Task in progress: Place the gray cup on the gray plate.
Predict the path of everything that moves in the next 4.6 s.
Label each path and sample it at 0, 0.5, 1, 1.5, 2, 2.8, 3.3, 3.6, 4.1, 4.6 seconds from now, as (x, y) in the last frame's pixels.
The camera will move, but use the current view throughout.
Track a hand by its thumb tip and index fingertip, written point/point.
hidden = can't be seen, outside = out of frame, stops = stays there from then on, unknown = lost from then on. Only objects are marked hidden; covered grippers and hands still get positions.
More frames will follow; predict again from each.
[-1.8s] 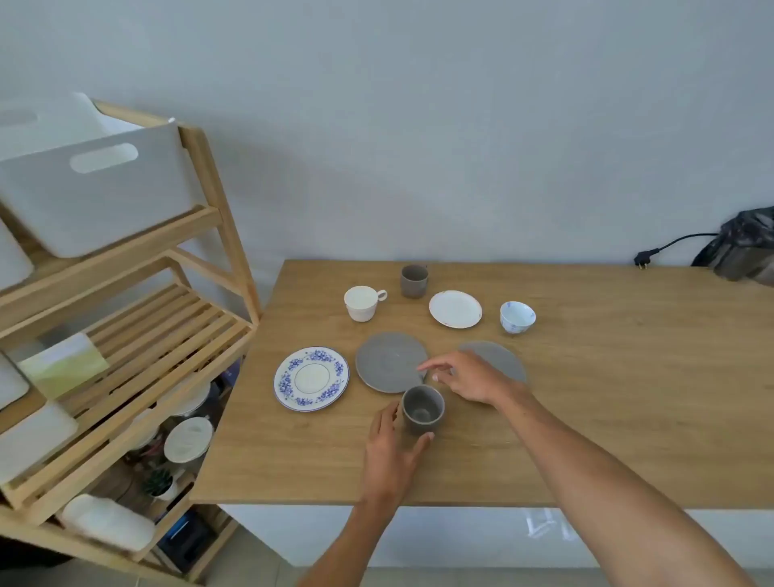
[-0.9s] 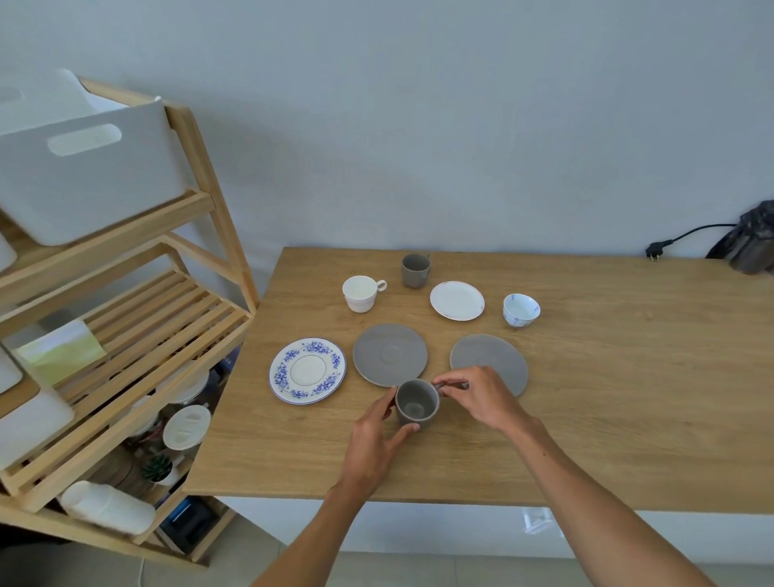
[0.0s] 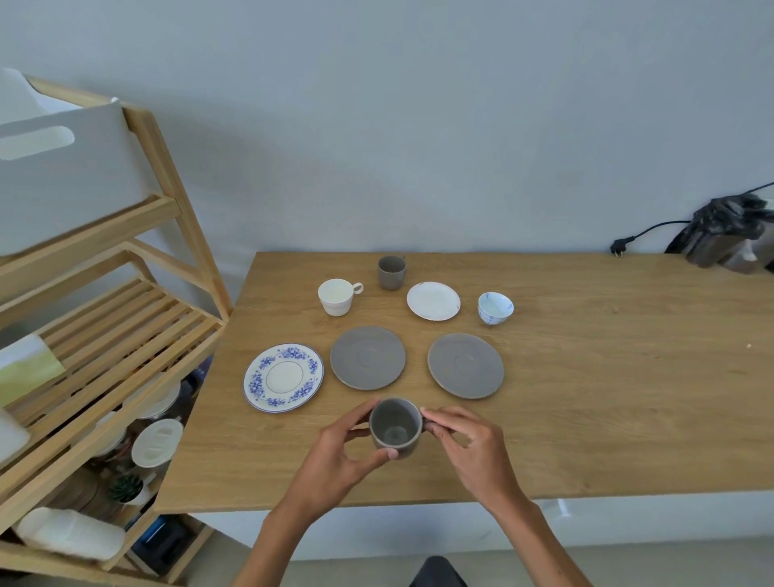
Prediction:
large gray cup: (395, 427) (453, 377) (469, 349) stops
left hand: (396, 453)/(383, 399) (459, 393)/(445, 346) (480, 357)/(466, 320) (478, 358)/(462, 323) (475, 350)/(454, 321) (403, 272)/(395, 257) (405, 272)/(381, 255) (405, 272)/(381, 254) (410, 263)/(387, 239) (401, 287)/(382, 249)
right hand: (429, 429)/(425, 406) (486, 383)/(482, 362) (498, 354)/(494, 337) (493, 357)/(489, 339) (498, 353)/(494, 332) (420, 252)/(411, 243) (407, 260)/(398, 248) (405, 258)/(398, 251) (416, 250)/(407, 242) (417, 270)/(407, 260)

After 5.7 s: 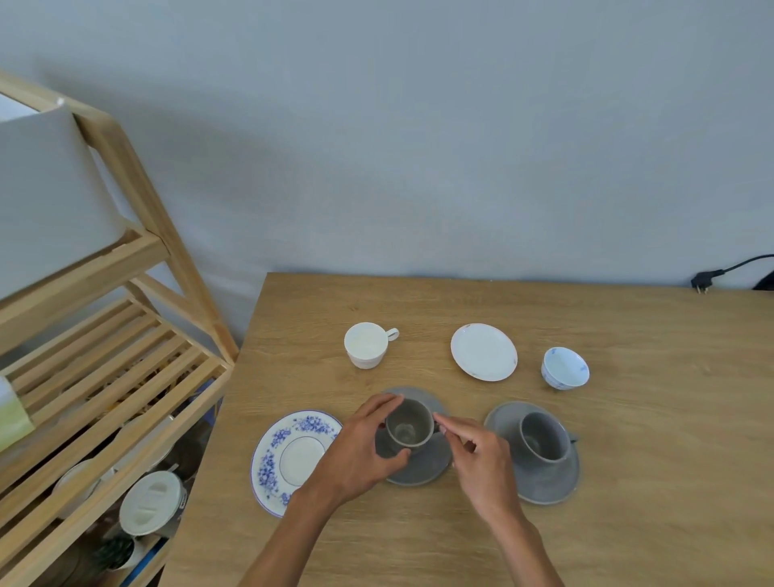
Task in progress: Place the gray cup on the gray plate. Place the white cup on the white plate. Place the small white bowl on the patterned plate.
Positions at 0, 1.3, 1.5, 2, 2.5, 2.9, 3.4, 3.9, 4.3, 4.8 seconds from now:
white cup: (366, 345) (367, 344) (367, 346) (363, 347) (385, 332) (457, 324) (487, 335) stops
left hand: (410, 448)/(404, 393) (379, 358)/(355, 325) (380, 355)/(355, 326) (378, 359)/(349, 327) (395, 354)/(369, 312) (479, 347)/(449, 298) (508, 352)/(481, 313) (501, 358)/(479, 320) (509, 349)/(483, 313) (571, 363)/(558, 327)
right hand: (443, 435)/(434, 414) (398, 336)/(391, 319) (395, 335)/(387, 324) (392, 338)/(381, 331) (418, 329)/(406, 319) (494, 324)/(483, 315) (522, 334)/(512, 324) (526, 346)/(513, 336) (538, 341)/(526, 327) (596, 389)/(602, 362)

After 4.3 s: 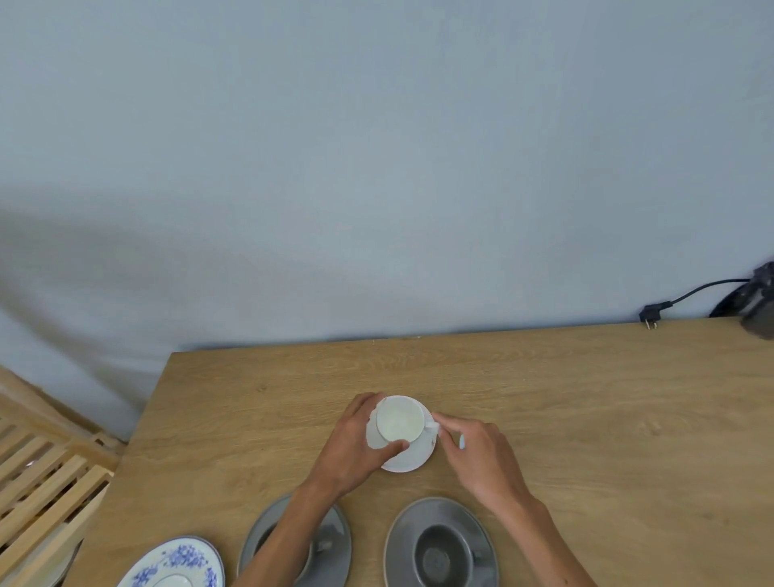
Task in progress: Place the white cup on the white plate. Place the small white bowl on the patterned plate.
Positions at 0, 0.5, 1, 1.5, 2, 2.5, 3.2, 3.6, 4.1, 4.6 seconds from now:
small white bowl: (490, 447) (490, 447) (484, 448) (481, 450) (454, 450) (301, 530) outside outside outside outside
left hand: (409, 442)/(386, 394) (472, 461)/(461, 412) (490, 470)/(481, 414) (486, 482)/(475, 424) (468, 498)/(442, 424) outside/(265, 519) outside outside outside outside
right hand: (443, 428)/(432, 408) (508, 486)/(513, 452) (493, 476)/(503, 431) (499, 478)/(506, 429) (478, 488)/(485, 428) outside/(318, 510) outside outside outside/(162, 584) outside

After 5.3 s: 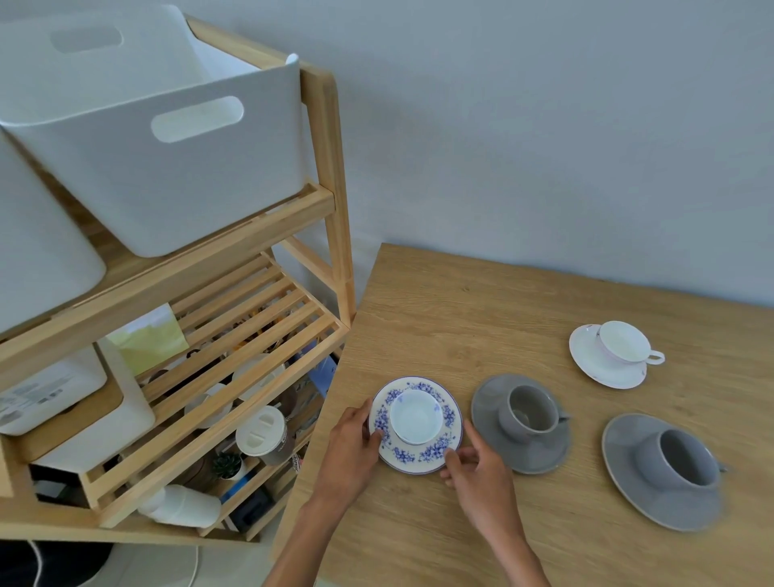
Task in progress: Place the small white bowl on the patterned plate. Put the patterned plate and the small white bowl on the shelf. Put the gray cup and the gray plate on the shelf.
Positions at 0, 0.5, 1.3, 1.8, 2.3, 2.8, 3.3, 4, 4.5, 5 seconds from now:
small white bowl: (416, 416) (412, 417) (310, 397) (232, 377) (197, 332) (176, 320) (167, 318) stops
blue patterned plate: (415, 425) (412, 427) (313, 406) (241, 385) (205, 340) (183, 328) (175, 325) (168, 323) stops
left hand: (381, 430)/(383, 391) (375, 436)/(369, 399) (263, 441)/(256, 410) (201, 414)/(193, 393) (174, 368)/(175, 355) (160, 356)/(159, 346) (158, 351)/(148, 339) (162, 339)/(141, 334) (254, 353)/(260, 346) (447, 393)/(453, 386)
right hand: (445, 451)/(460, 412) (449, 446)/(458, 412) (361, 404)/(357, 369) (279, 373)/(271, 349) (236, 325)/(228, 312) (213, 315)/(211, 304) (205, 314)/(203, 304) (221, 307)/(214, 297) (316, 311)/(303, 299) (570, 413)/(559, 397)

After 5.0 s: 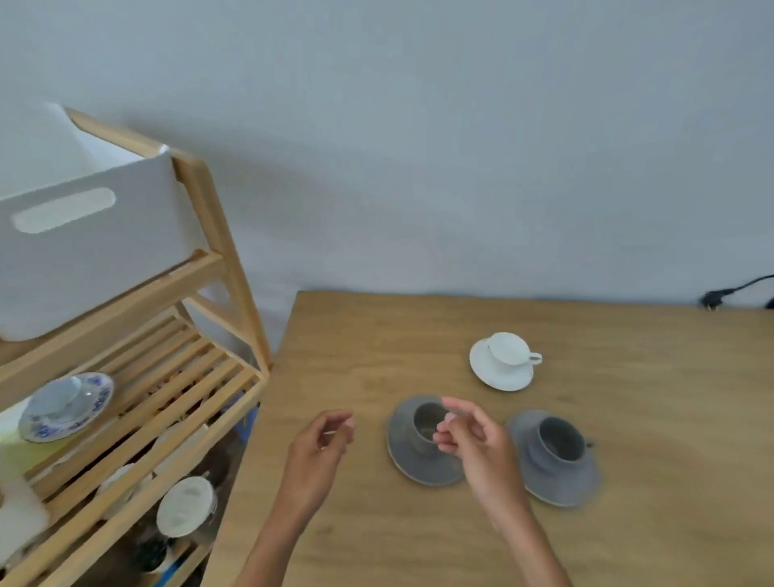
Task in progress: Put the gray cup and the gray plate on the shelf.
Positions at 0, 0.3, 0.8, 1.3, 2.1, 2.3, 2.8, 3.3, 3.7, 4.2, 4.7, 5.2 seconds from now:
small gray cup: (429, 426) (429, 426) (429, 427) (402, 405) (196, 438) (155, 439) (106, 453) (95, 461) stops
gray plate: (427, 441) (427, 441) (430, 439) (404, 419) (208, 451) (170, 451) (125, 461) (117, 472) stops
left hand: (349, 422)/(354, 415) (385, 437)/(381, 421) (390, 453)/(388, 425) (363, 437)/(361, 410) (150, 498)/(135, 469) (112, 502)/(101, 473) (76, 514)/(60, 494) (65, 525)/(53, 506) (65, 522)/(51, 514) (149, 470)/(150, 456) (394, 451)/(400, 437) (501, 460)/(495, 442)
right hand: (452, 418)/(440, 406) (486, 456)/(479, 438) (470, 445)/(469, 420) (447, 418)/(443, 395) (250, 430)/(247, 403) (210, 428)/(204, 404) (160, 430)/(150, 417) (151, 438)/(141, 425) (147, 441)/(139, 425) (224, 419)/(213, 405) (462, 441)/(455, 416) (603, 499)/(593, 474)

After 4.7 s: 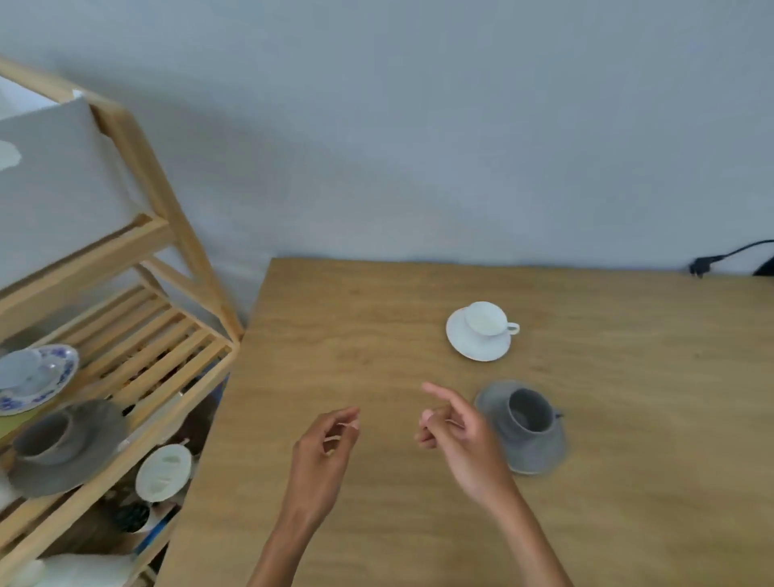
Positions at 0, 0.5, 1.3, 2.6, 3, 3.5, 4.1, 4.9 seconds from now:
large gray cup: (527, 414) (527, 414) (521, 408) (217, 364) (133, 347) (127, 331) (122, 319) (111, 315)
gray plate: (520, 427) (520, 427) (517, 423) (228, 381) (149, 362) (115, 338) (131, 328) (125, 326)
left hand: (357, 425)/(363, 411) (468, 432)/(464, 414) (487, 436)/(474, 407) (185, 413)/(164, 388) (104, 390)/(93, 368) unknown
right hand: (425, 415)/(420, 390) (567, 468)/(559, 443) (552, 439)/(558, 412) (274, 378)/(278, 344) (192, 354)/(199, 324) (141, 323)/(149, 303) (163, 318)/(165, 300) (161, 311)/(160, 298)

